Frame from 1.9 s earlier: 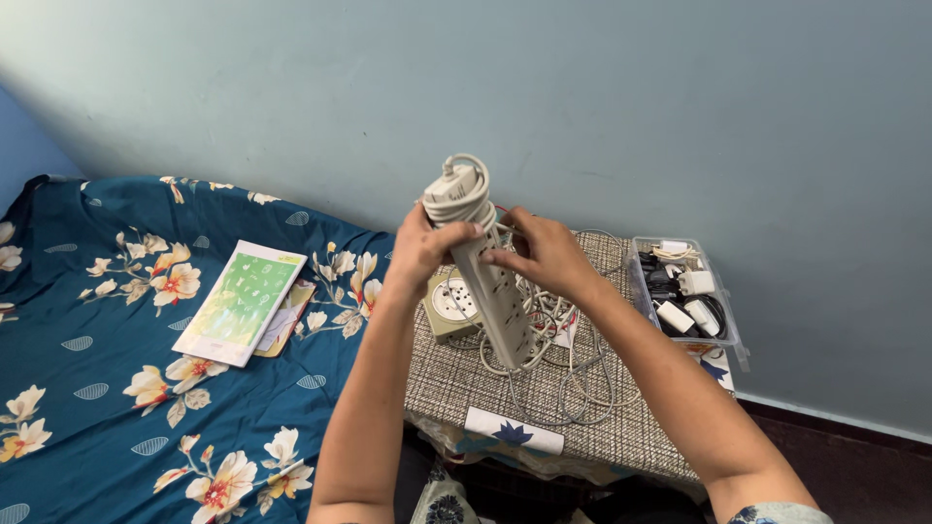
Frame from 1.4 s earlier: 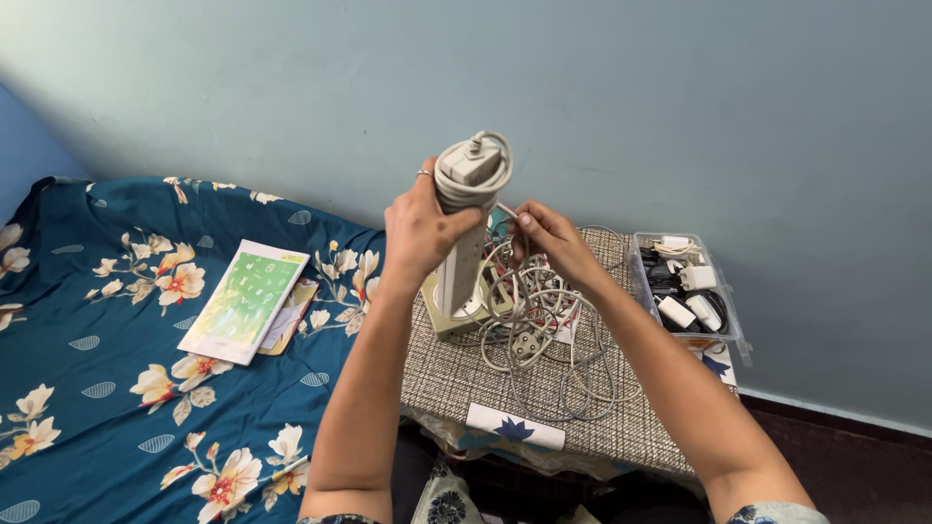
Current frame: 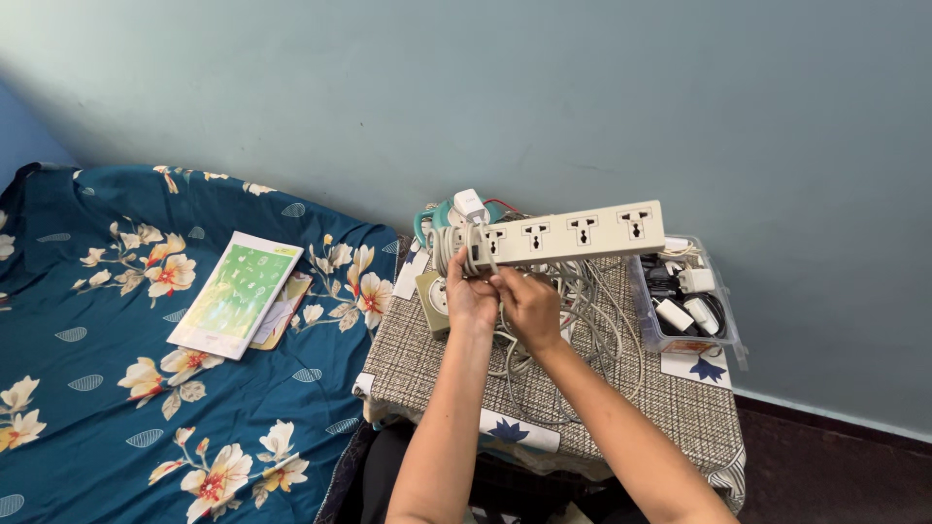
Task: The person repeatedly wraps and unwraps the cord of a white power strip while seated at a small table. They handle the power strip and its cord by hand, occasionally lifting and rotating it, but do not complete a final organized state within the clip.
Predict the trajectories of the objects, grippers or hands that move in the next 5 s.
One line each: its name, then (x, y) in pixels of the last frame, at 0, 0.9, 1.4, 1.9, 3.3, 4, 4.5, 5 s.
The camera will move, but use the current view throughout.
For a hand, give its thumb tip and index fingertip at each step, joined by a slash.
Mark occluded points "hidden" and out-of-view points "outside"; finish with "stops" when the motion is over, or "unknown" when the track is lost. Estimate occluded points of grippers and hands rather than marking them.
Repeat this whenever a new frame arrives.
white power strip with cord: (550, 237) (588, 276) (588, 277) (597, 274) (593, 232) (575, 213) (532, 192) (506, 169)
tangle of loose cords: (568, 303) (544, 328) (546, 329) (539, 323) (532, 322) (535, 322) (528, 311) (538, 294)
left hand: (462, 248)/(477, 243) (483, 254)/(489, 245) (495, 262)/(489, 242) (497, 260)/(490, 245) (508, 275)/(500, 254) (497, 260)/(500, 249) (462, 243)/(474, 238) (435, 233)/(449, 227)
right hand: (496, 278)/(499, 272) (501, 278)/(506, 270) (502, 280)/(510, 267) (512, 278)/(514, 278) (518, 289)/(519, 250) (516, 281)/(519, 259) (527, 305)/(515, 288) (606, 212)/(575, 193)

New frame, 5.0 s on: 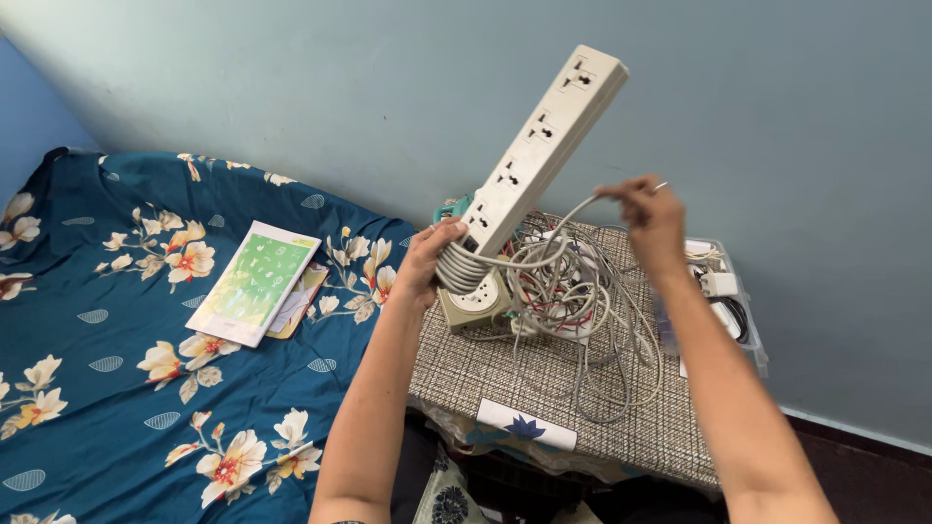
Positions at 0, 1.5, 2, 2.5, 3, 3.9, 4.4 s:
white power strip with cord: (529, 164) (543, 155) (586, 272) (583, 299) (554, 313) (532, 258) (569, 220)
tangle of loose cords: (556, 291) (564, 307) (564, 315) (566, 328) (589, 288) (591, 304) (569, 309)
left hand: (456, 226)/(469, 222) (465, 222)/(481, 224) (483, 270)/(498, 258) (483, 268)/(504, 260) (507, 255)/(511, 248) (534, 214)/(529, 181) (590, 87)/(579, 70)
right hand: (628, 210)/(597, 191) (549, 277)/(550, 285) (570, 269)/(565, 255) (549, 269)/(564, 267) (542, 271)/(567, 262) (546, 255)/(527, 230) (579, 220)/(572, 213)

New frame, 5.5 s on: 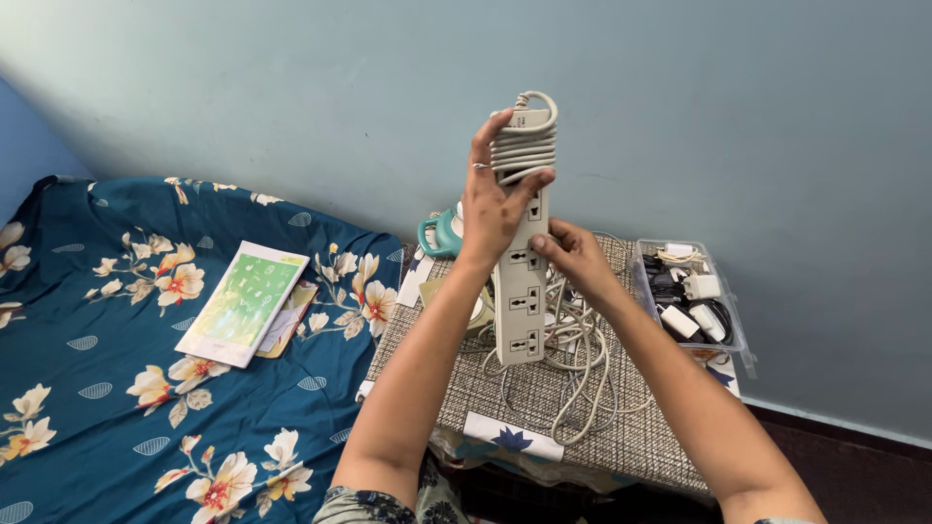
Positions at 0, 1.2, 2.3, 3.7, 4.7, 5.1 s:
white power strip with cord: (521, 240) (514, 244) (548, 226) (618, 213) (673, 237) (650, 270)
tangle of loose cords: (564, 320) (551, 310) (543, 323) (555, 311) (549, 282) (545, 287)
left hand: (551, 174)/(505, 117) (548, 200)/(528, 162) (534, 188)/(486, 170) (580, 280)/(574, 268) (468, 231)/(475, 234) (489, 255)/(493, 238)
right hand: (538, 239)/(524, 234) (562, 205)/(547, 220) (536, 231)/(534, 221) (650, 136)/(622, 155) (752, 199)/(716, 187) (711, 259)/(684, 236)

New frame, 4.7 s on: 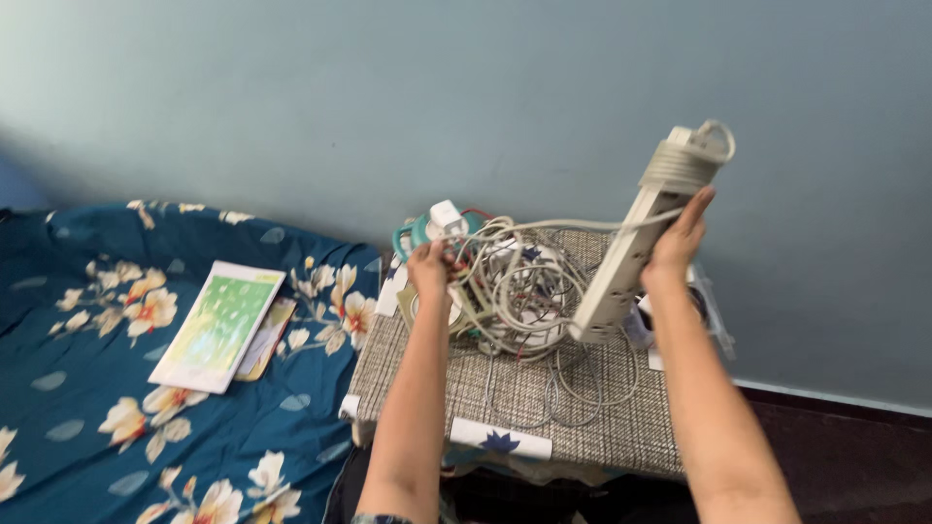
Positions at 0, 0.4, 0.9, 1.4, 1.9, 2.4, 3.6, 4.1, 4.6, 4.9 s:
white power strip with cord: (641, 236) (622, 270) (592, 293) (586, 295) (588, 298) (599, 294) (629, 298) (637, 296) (631, 300) (631, 301)
tangle of loose cords: (524, 288) (520, 294) (521, 298) (518, 303) (511, 305) (513, 300) (523, 297) (515, 301) (515, 294) (514, 302)
left hand: (439, 243)/(447, 245) (461, 266)/(465, 249) (500, 328)/(508, 315) (481, 282)/(487, 270) (460, 245)/(459, 234) (470, 203)/(474, 208) (488, 141)/(485, 159) (520, 128)/(501, 123) (406, 11)/(403, 26) (415, 118)/(403, 99)
right hand: (711, 196)/(678, 185) (679, 255)/(651, 234) (633, 277)/(611, 252) (626, 273)/(610, 242) (631, 278)/(615, 245) (646, 275)/(622, 252) (694, 280)/(675, 259) (689, 273)/(661, 257) (681, 273)/(657, 255) (678, 275)/(655, 256)

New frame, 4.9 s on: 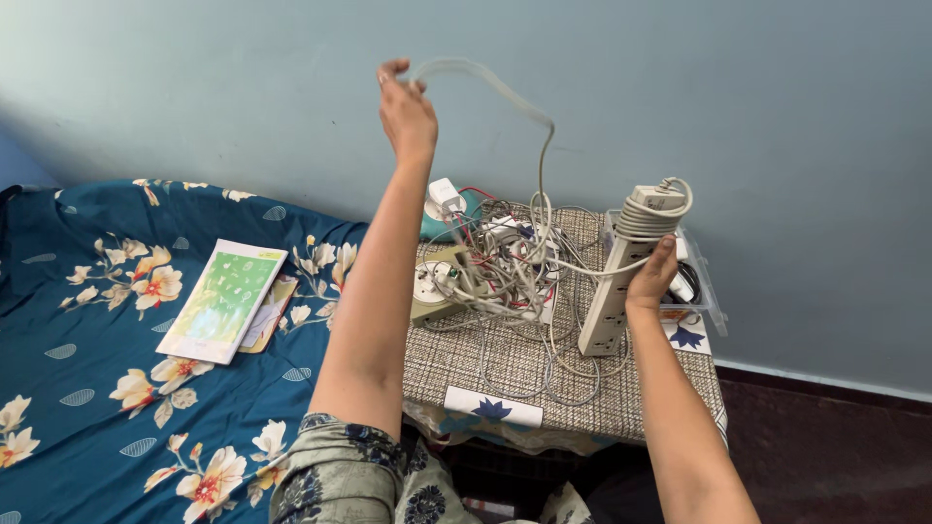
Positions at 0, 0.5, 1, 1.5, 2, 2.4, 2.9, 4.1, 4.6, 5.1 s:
white power strip with cord: (625, 269) (627, 271) (627, 271) (625, 272) (626, 271) (623, 274) (629, 271) (614, 277) (582, 247) (557, 232)
tangle of loose cords: (510, 268) (509, 268) (504, 250) (487, 271) (492, 267) (494, 271) (494, 260) (473, 258) (448, 264) (448, 264)
left hand: (415, 84)/(403, 64) (540, 299)/(543, 268) (455, 184)/(451, 178) (421, 237)/(432, 235) (484, 254)/(455, 238) (485, 257)/(483, 256) (489, 182)/(487, 162) (593, 243)/(587, 232) (580, 235)/(559, 194) (559, 235)/(534, 192)
right hand: (671, 242)/(651, 227) (675, 244)/(653, 233) (677, 244)/(655, 230) (674, 241)/(652, 228) (675, 245)/(652, 230) (673, 247)/(652, 228) (679, 247)/(656, 231) (665, 241)/(634, 224) (638, 221)/(602, 201) (606, 217)/(576, 194)

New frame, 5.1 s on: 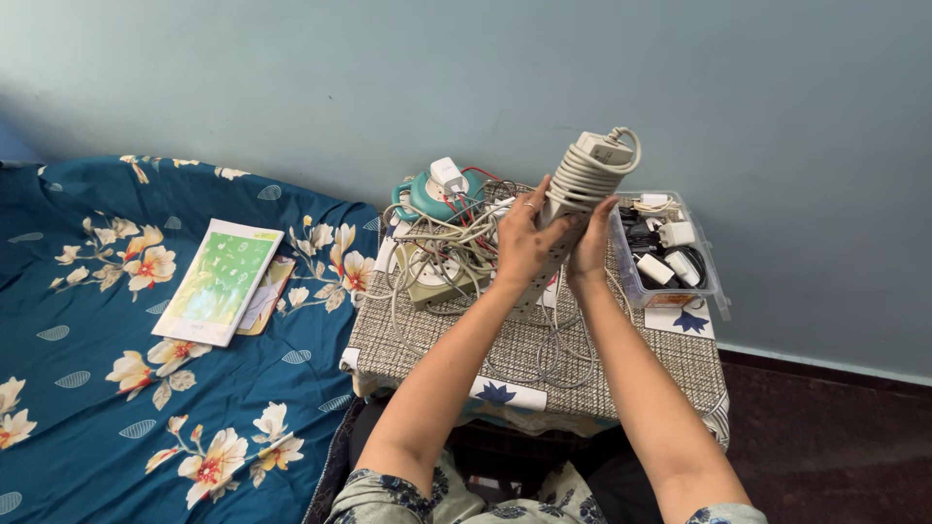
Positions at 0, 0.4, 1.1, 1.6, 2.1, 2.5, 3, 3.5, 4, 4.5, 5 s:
white power strip with cord: (568, 218) (534, 227) (509, 231) (506, 233) (497, 197) (482, 161) (505, 178) (549, 213) (540, 227) (516, 213) (525, 223)
tangle of loose cords: (459, 247) (459, 247) (472, 274) (476, 274) (489, 279) (490, 273) (468, 280) (464, 276) (453, 270) stops
left hand: (572, 222)/(545, 177) (540, 205)/(522, 164) (525, 203)/(509, 161) (526, 203)/(501, 160) (536, 189)/(505, 131) (516, 162)/(491, 107) (499, 174)/(459, 146) (509, 175)/(491, 163) (497, 183)/(479, 191) (509, 192)/(483, 183) (508, 179)/(483, 175)
right hand: (620, 202)/(587, 179) (591, 204)/(560, 185) (543, 199)/(543, 220) (535, 203)/(532, 209) (530, 200)/(522, 201) (535, 200)/(517, 201) (506, 211)/(495, 227) (495, 219)/(497, 219) (504, 242)/(498, 225) (501, 240)/(502, 231) (526, 211)/(558, 188)

